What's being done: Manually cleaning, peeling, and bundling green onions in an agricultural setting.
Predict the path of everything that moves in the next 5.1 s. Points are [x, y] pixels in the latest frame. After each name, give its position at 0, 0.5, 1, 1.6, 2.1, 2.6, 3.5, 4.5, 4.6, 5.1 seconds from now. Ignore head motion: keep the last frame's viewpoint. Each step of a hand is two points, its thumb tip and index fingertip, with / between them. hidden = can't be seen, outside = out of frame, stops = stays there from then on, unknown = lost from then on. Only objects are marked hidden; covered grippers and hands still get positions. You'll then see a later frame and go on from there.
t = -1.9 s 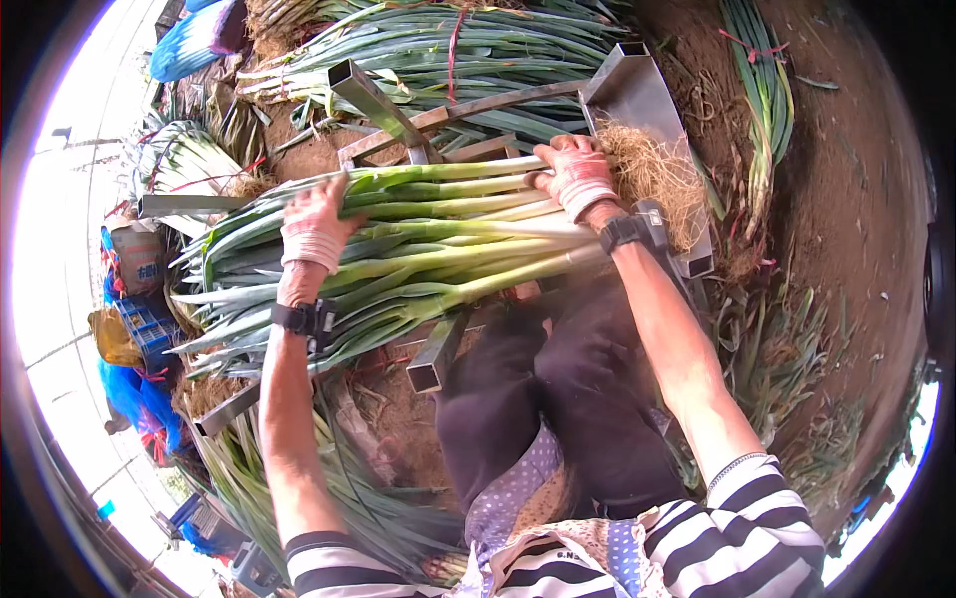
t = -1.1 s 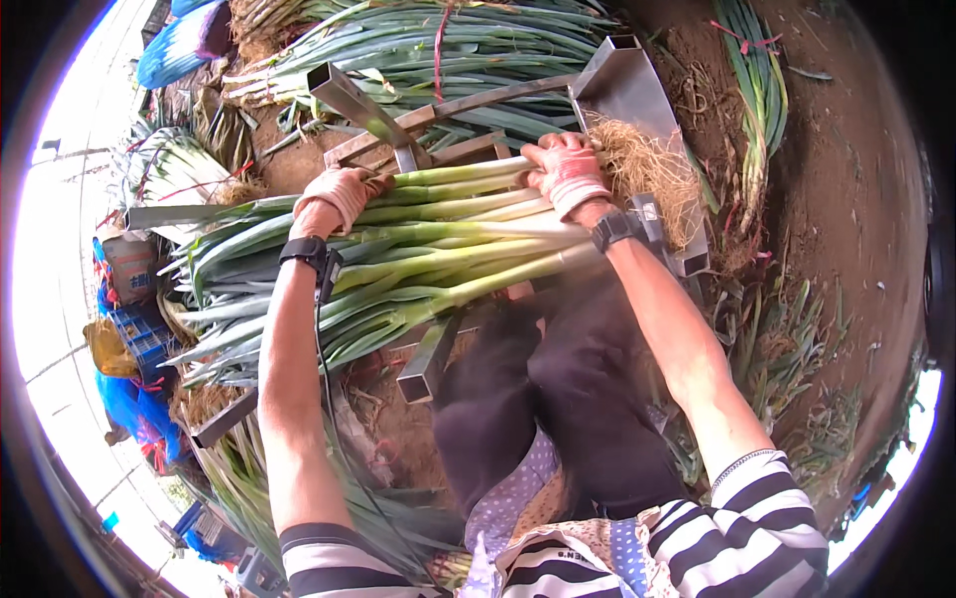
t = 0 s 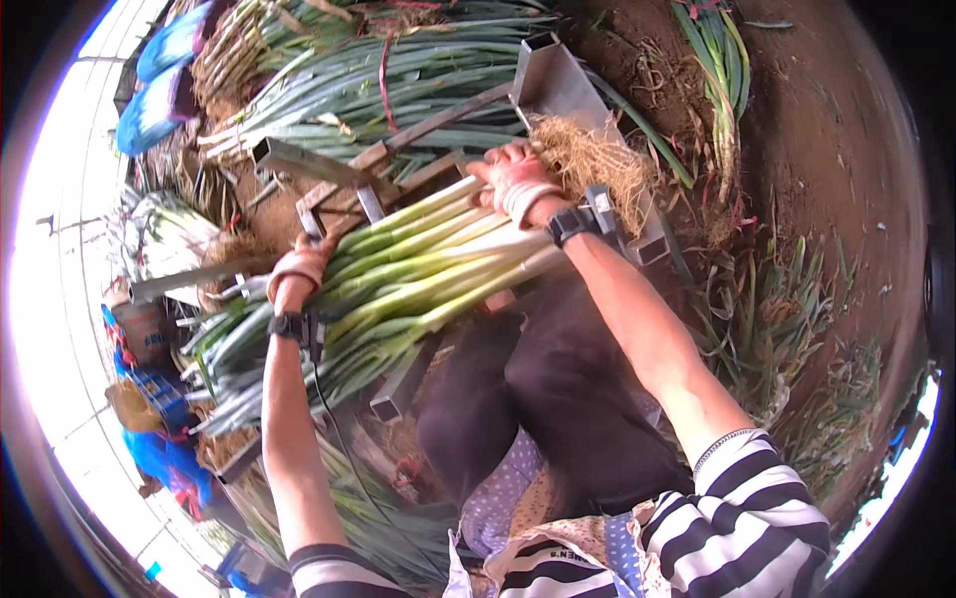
long green onion: hidden hidden hidden hidden [719, 120] [791, 180] [819, 286] [814, 235] [816, 247] [819, 222]
left hand: [315, 247]/[320, 229] [339, 226]/[324, 230] [301, 250]/[304, 238] [231, 211]/[231, 201] [839, 314]/[830, 300] [783, 213]/[771, 244] [759, 243]/[746, 269] [814, 133]/[825, 170] [822, 138]/[825, 173] [836, 173]/[820, 155]
right hand: [478, 199]/[477, 174] [502, 170]/[506, 159] [478, 273]/[467, 254] [721, 223]/[723, 217] [699, 192]/[711, 190] [790, 260]/[782, 245] [817, 407]/[807, 379] [732, 323]/[737, 317] [727, 386]/[730, 386] [824, 351]/[835, 328]

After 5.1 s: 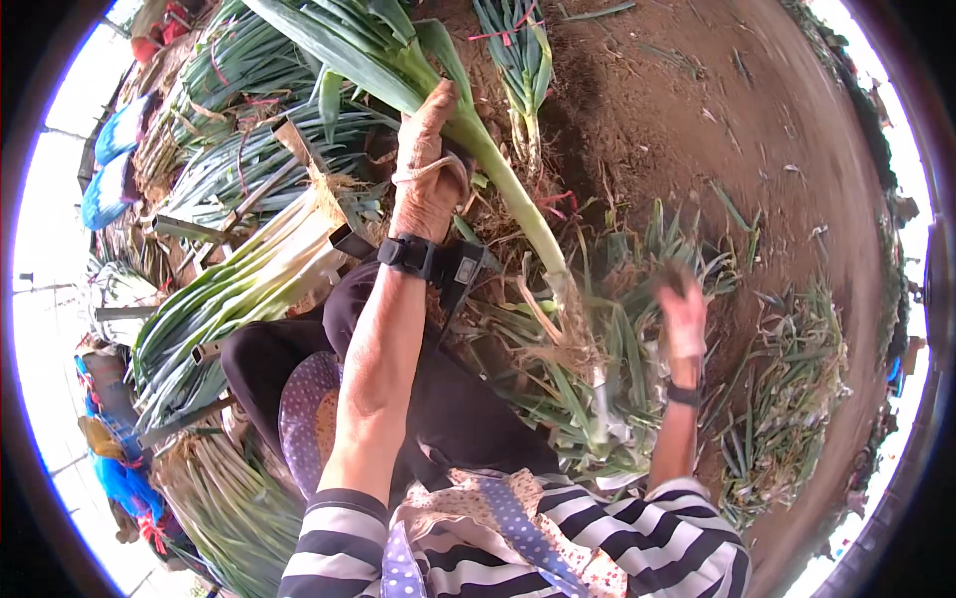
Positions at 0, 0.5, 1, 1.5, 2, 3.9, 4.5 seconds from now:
long green onion: [478, 142] [462, 139] [467, 146] [464, 156] [473, 158] [433, 164] [427, 149]
left hand: [449, 91]/[451, 88] [440, 95]/[426, 79] [450, 93]/[425, 76] [455, 94]/[423, 75] [458, 97]/[430, 80] [373, 91]/[365, 83] [352, 98]/[374, 97]
right hand: [655, 287]/[670, 259] [514, 225]/[539, 159] [511, 217]/[534, 158] [519, 290]/[524, 214] [502, 228]/[506, 177] [630, 373]/[636, 371] [485, 151]/[509, 118]

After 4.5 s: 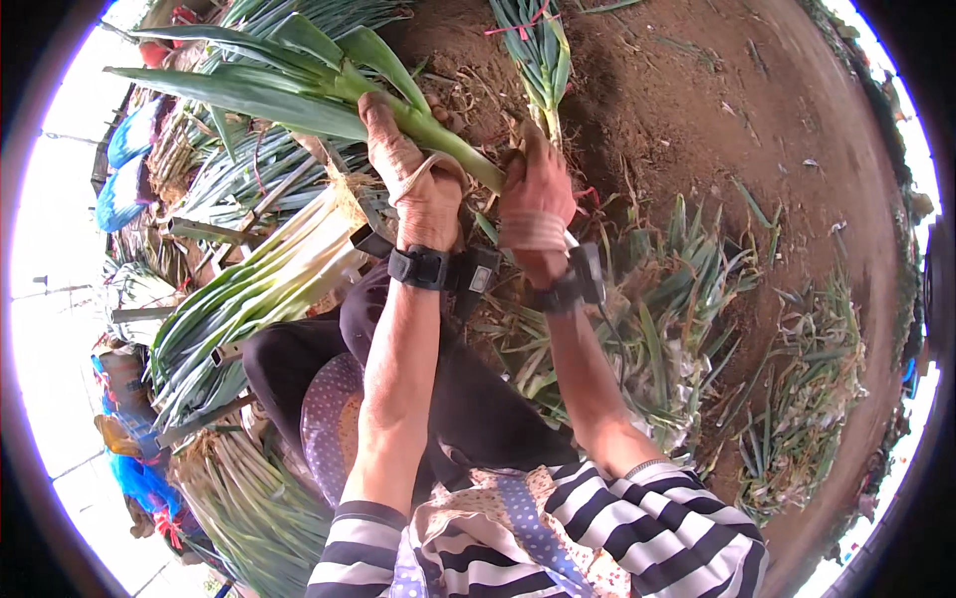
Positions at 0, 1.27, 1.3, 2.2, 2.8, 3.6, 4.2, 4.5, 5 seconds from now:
long green onion: [448, 147] [452, 155] [436, 158] [125, 248] [227, 245] [265, 246] [265, 255] [263, 256] [277, 253]
left hand: [370, 97]/[392, 94] [328, 103]/[346, 103] [327, 104]/[343, 104] [67, 340]/[72, 314] [205, 256]/[215, 257] [268, 267]/[267, 264] [262, 268]/[261, 267] [255, 265]/[250, 260] [251, 278]/[248, 262]
right hand: [507, 148]/[531, 115] [651, 418]/[668, 394] [653, 412]/[672, 386] [222, 183]/[198, 159] [303, 191]/[293, 183] [299, 233]/[299, 215] [298, 240]/[302, 225] [306, 244]/[305, 228] [305, 236]/[303, 215]

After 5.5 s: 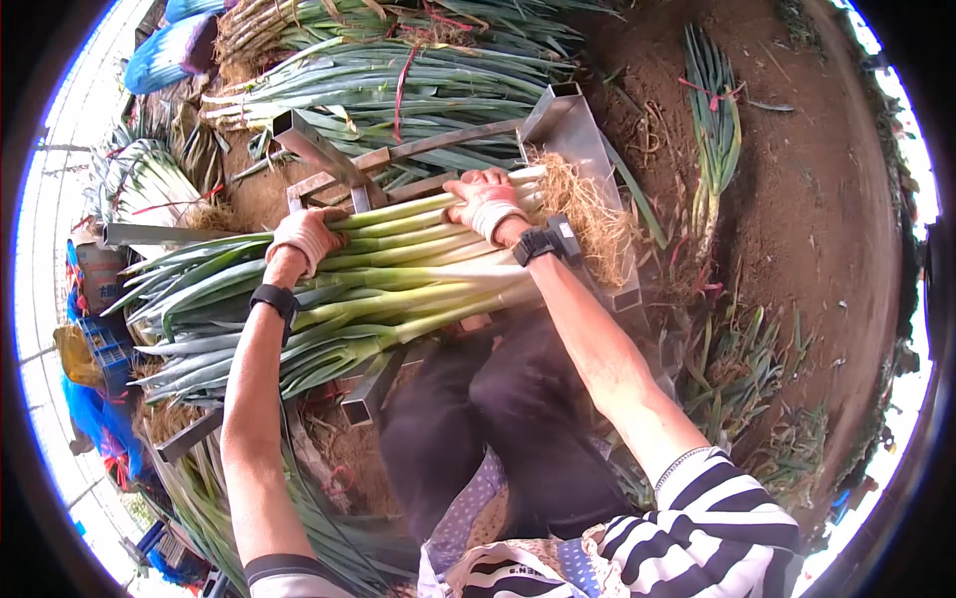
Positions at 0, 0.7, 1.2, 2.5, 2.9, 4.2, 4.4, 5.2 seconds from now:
long green onion: [385, 214] [400, 188] hidden hidden hidden hidden hidden hidden
small tied bunch of green onions: [715, 138] [715, 138] [715, 138] [768, 213] [749, 210] stops
red plastic string: [708, 289] [708, 289] [708, 289] [745, 330] [736, 397] [848, 406] [828, 511] [380, 445]
left hand: [344, 236]/[339, 214] [330, 220]/[330, 191] [294, 162]/[300, 134] [756, 250]/[754, 245] [757, 252]/[755, 249] [785, 410]/[788, 395] [657, 586]/[690, 548] [339, 491]/[339, 484]
right hand: [448, 215]/[447, 189] [739, 349]/[732, 347] [695, 324]/[690, 316] [728, 374]/[726, 370] [738, 445]/[739, 440] [779, 454]/[781, 448] [767, 439]/[759, 443] [724, 388]/[724, 377]

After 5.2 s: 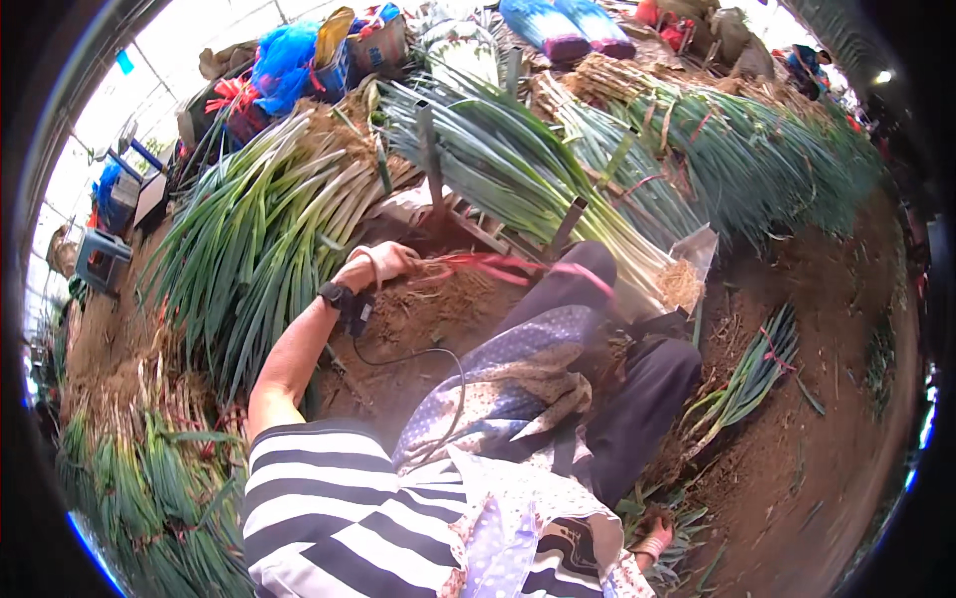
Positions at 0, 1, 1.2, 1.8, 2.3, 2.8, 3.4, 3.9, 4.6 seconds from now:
thick leafy green onion: hidden hidden hidden [717, 406] [712, 415] [743, 412] [769, 399] [763, 391] [741, 366]
left hand: [414, 268]/[416, 268] [425, 147]/[431, 161] [647, 175]/[659, 186] [761, 374]/[752, 390] [750, 376]/[740, 391] [742, 360]/[738, 368] [763, 389]/[753, 399] [774, 340]/[766, 358] [770, 313]/[764, 321]
right hand: [655, 515]/[658, 510] [640, 507]/[645, 504] [655, 500]/[653, 497] [684, 447]/[682, 450] [686, 434]/[677, 437] [704, 453]/[706, 460] [712, 444]/[725, 447] [702, 454]/[712, 454] [691, 499]/[698, 496]

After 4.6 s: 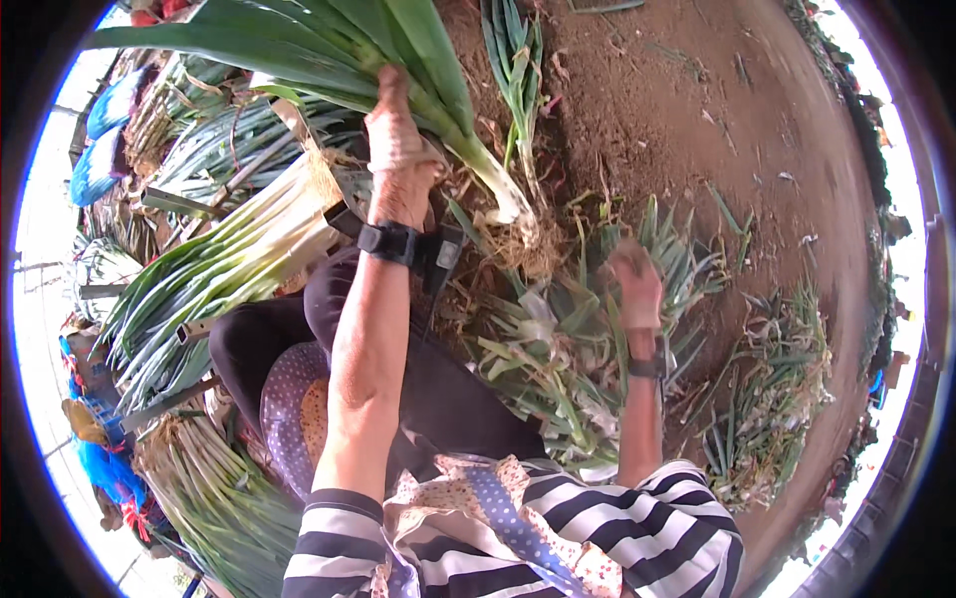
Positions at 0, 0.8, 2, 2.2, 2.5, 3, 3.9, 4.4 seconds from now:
thick leafy green onion: [456, 138] [490, 155] [469, 141] [481, 131] [471, 144] [451, 164] [474, 140] [520, 136]
left hand: [390, 64]/[411, 68] [459, 98]/[486, 108] [446, 94]/[439, 83] [438, 61]/[444, 60] [396, 68]/[404, 65] [353, 72]/[363, 73] [403, 67]/[430, 76] [490, 92]/[492, 97]
right hand: [618, 260]/[623, 243] [600, 360]/[605, 356] [533, 341]/[533, 340] [600, 435]/[602, 428] [612, 353]/[622, 335] [555, 305]/[558, 296] [606, 326]/[635, 294] [565, 287]/[579, 265]

